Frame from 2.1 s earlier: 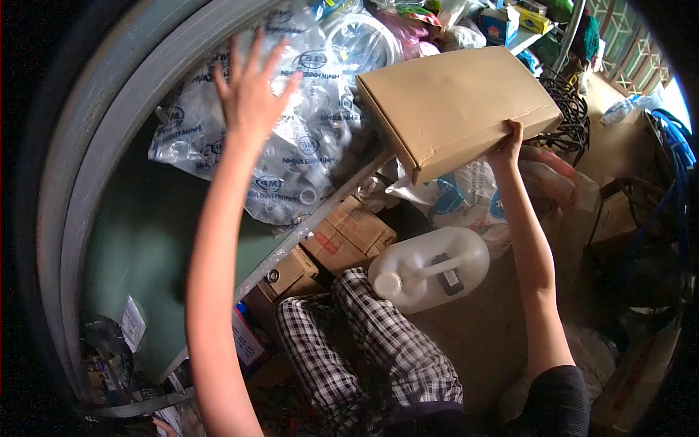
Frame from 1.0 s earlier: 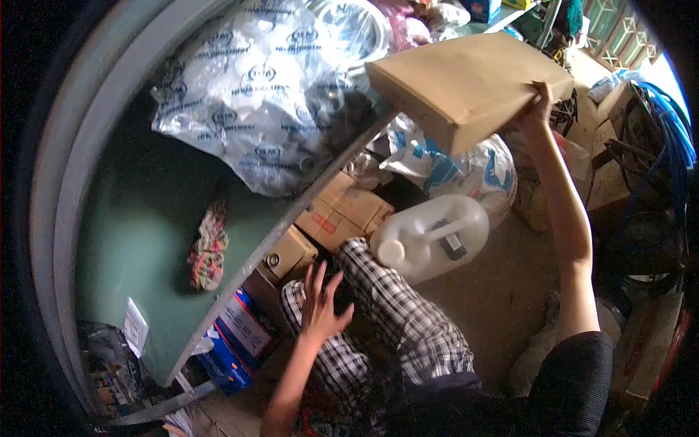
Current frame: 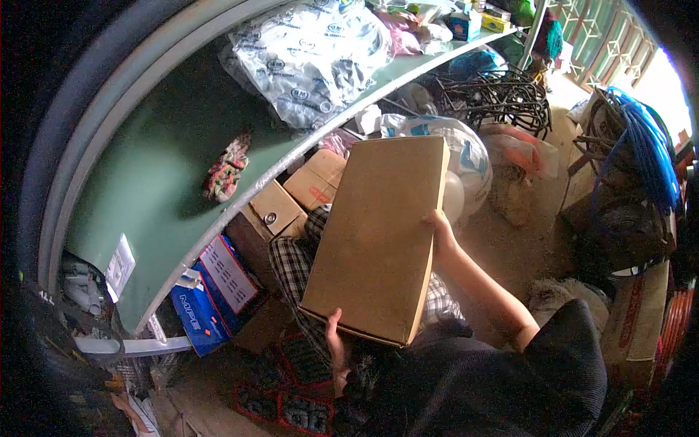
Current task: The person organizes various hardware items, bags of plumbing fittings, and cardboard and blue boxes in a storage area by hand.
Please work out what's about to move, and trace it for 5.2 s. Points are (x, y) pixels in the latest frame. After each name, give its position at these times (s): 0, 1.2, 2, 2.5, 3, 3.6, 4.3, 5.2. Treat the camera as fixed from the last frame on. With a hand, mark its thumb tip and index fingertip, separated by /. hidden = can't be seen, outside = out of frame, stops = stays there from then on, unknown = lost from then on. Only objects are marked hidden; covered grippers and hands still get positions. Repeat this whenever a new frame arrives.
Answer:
flat brown cardboard box: (378, 235) (380, 265) (461, 308) (504, 299) (502, 272) (493, 258) (526, 218) (511, 134)
left hand: (332, 312)/(342, 305) (315, 313)/(325, 308) (400, 307)/(407, 303) (444, 280)/(450, 275) (457, 277)/(455, 282) (435, 268)/(434, 265) (507, 190)/(465, 196) (474, 142)/(456, 160)
right hand: (430, 211)/(422, 210) (437, 261)/(428, 259) (510, 341)/(501, 322) (523, 330)/(514, 321) (517, 310)/(509, 301) (515, 286)/(503, 282) (560, 248)/(542, 268) (550, 146)/(545, 149)

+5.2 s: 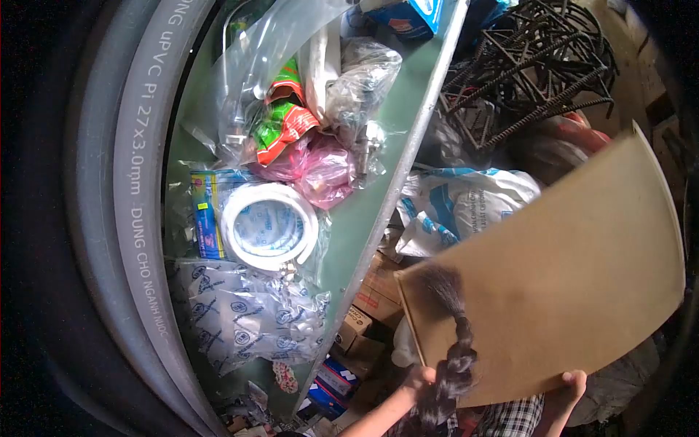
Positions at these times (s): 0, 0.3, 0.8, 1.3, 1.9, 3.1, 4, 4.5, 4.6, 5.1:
flat brown cardboard box: (552, 286) (546, 255) (548, 242) (556, 250) (484, 255) (413, 235) (399, 229) (395, 230) (394, 231) (400, 217)
small clear packet with a metal valve: (369, 151) (369, 151) (369, 151) (369, 151) (369, 151) hidden (303, 155) (314, 152) stops
left hand: (450, 387)/(447, 368) (442, 372)/(440, 355) (427, 373)/(428, 356) (427, 362)/(431, 345) (381, 372)/(390, 352) (351, 171)/(365, 141) (279, 169)/(284, 159) (340, 199)/(306, 186) (339, 198)/(302, 186) (362, 195)/(335, 162)
right hand: (574, 375)/(566, 375) (565, 374)/(566, 345) (556, 372)/(570, 321) (561, 377)/(572, 332) (509, 363)/(510, 333) (455, 280)/(458, 248) (424, 269)/(448, 240) (421, 262)/(443, 231) (418, 262)/(443, 231) (417, 257)/(442, 231)

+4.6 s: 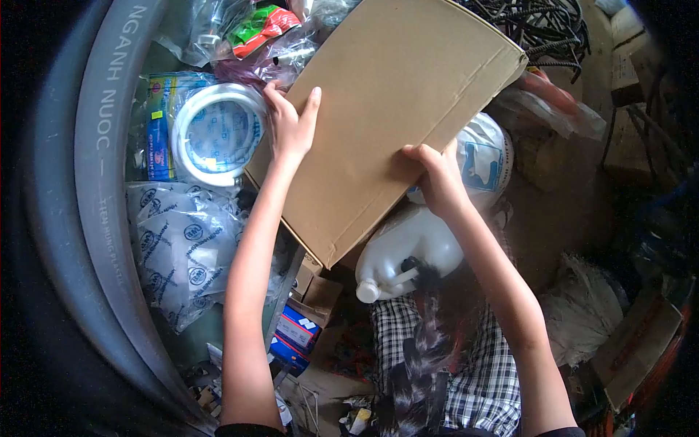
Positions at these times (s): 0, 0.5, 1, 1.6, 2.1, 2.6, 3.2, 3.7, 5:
flat brown cardboard box: (379, 122) (388, 106) (392, 102) (402, 96) (401, 86) (395, 84) (398, 88) (385, 88) (382, 103)
clear bag of grey metal fittings: (328, 11) (328, 11) outside outside outside stops
left hand: (320, 91)/(277, 82) (348, 84)/(324, 50) (351, 15)/outside outside (350, 32)/outside (345, 180)/(306, 153) (342, 181)/(306, 156) (342, 179)/(304, 152) (330, 218)/(345, 197)
right hand: (411, 148)/(429, 128) (408, 144)/(427, 128) (417, 142)/(434, 124) (415, 143)/(436, 130) (418, 111)/(438, 105) (416, 108)/(471, 99) (384, 197)/(448, 155) (368, 192)/(437, 152) (407, 134)/(435, 116)

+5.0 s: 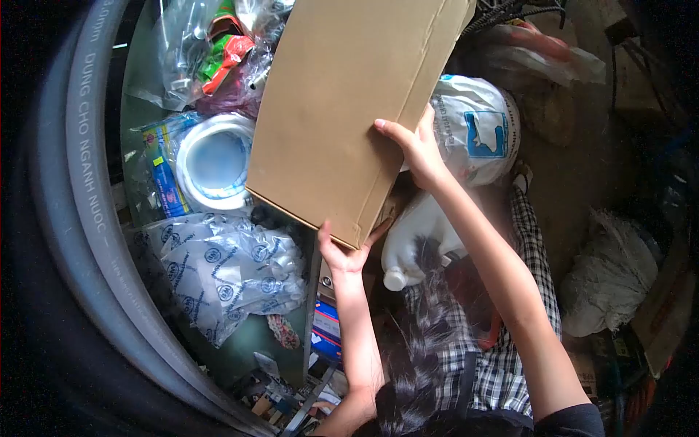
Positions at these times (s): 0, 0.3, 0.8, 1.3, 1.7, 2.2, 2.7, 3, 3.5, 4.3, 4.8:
flat brown cardboard box: (352, 98) (370, 113) (447, 139) (525, 234) (550, 266) (543, 258) (542, 259) (542, 256) (540, 239) (322, 128) (252, 109)
small clear packet with a metal valve: (259, 68) (259, 68) (259, 68) (310, 77) (309, 67) outside outside (257, 10) hidden hidden hidden
left hand: (328, 220)/(343, 196) (368, 253)/(372, 224) (406, 281)/(420, 257) (322, 97)/(286, 88) (313, 81)/(295, 78) (248, 8)/(248, 3) (279, 3)/outside (480, 238)/(464, 216) (504, 254)/(501, 253) (301, 252)/(304, 217) (273, 191)/(269, 174)
right hand: (379, 123)/(410, 96) (412, 137)/(435, 101) (490, 186)/(499, 158) (568, 265)/(559, 255) (573, 292)/(564, 287) (566, 290)/(560, 285) (564, 286)/(556, 280) (565, 285)/(556, 280) (565, 274)/(559, 268) (397, 129)/(386, 121) (297, 81)/(332, 64)

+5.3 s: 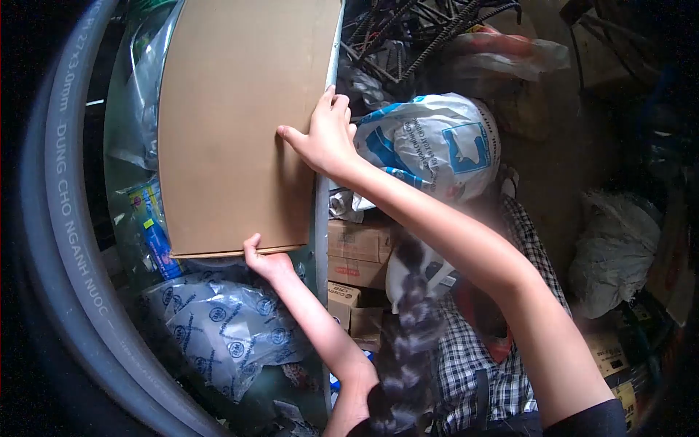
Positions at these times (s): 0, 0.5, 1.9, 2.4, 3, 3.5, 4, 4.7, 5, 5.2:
flat brown cardboard box: (242, 120) (245, 122) (229, 112) (230, 113) (231, 106) (232, 99) (229, 153) (243, 175) (234, 175) (234, 175)
left hand: (249, 234)/(249, 219) (231, 235)/(236, 217) (328, 20)/outside (328, 38)/outside (230, 124)/(179, 102) (217, 116)/(161, 99) (183, 166)/(173, 170) (192, 222)/(164, 217) (244, 243)/(186, 246) (427, 325)/(385, 306)
right hand: (286, 133)/(337, 91) (295, 127)/(324, 94) (528, 251)/(536, 238) (516, 231)/(523, 220) (238, 116)/(289, 61) (268, 121)/(302, 61) (371, 163)/(395, 124) (298, 232)/(303, 186) (320, 230)/(317, 181) (447, 223)/(456, 185)

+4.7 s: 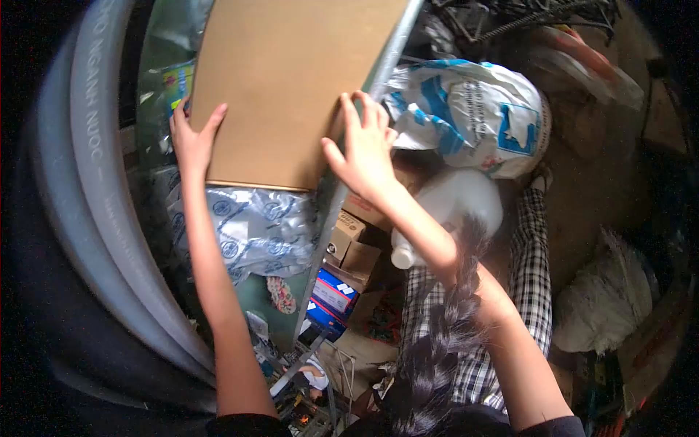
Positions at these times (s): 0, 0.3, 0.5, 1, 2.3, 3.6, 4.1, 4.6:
left hand: (223, 107)/(194, 99) (273, 137)/(211, 126) (427, 281)/(393, 247) (400, 284)/(386, 267) (401, 344)/(375, 340) (336, 339)/(346, 331) (333, 341)/(337, 329) (336, 349)/(335, 339)
right hand: (332, 143)/(353, 98) (357, 147)/(371, 97) (482, 187)/(504, 155) (512, 272)/(534, 246) (475, 294)/(485, 281) (497, 338)/(509, 326) (479, 346)/(487, 334) (281, 312)/(266, 303)

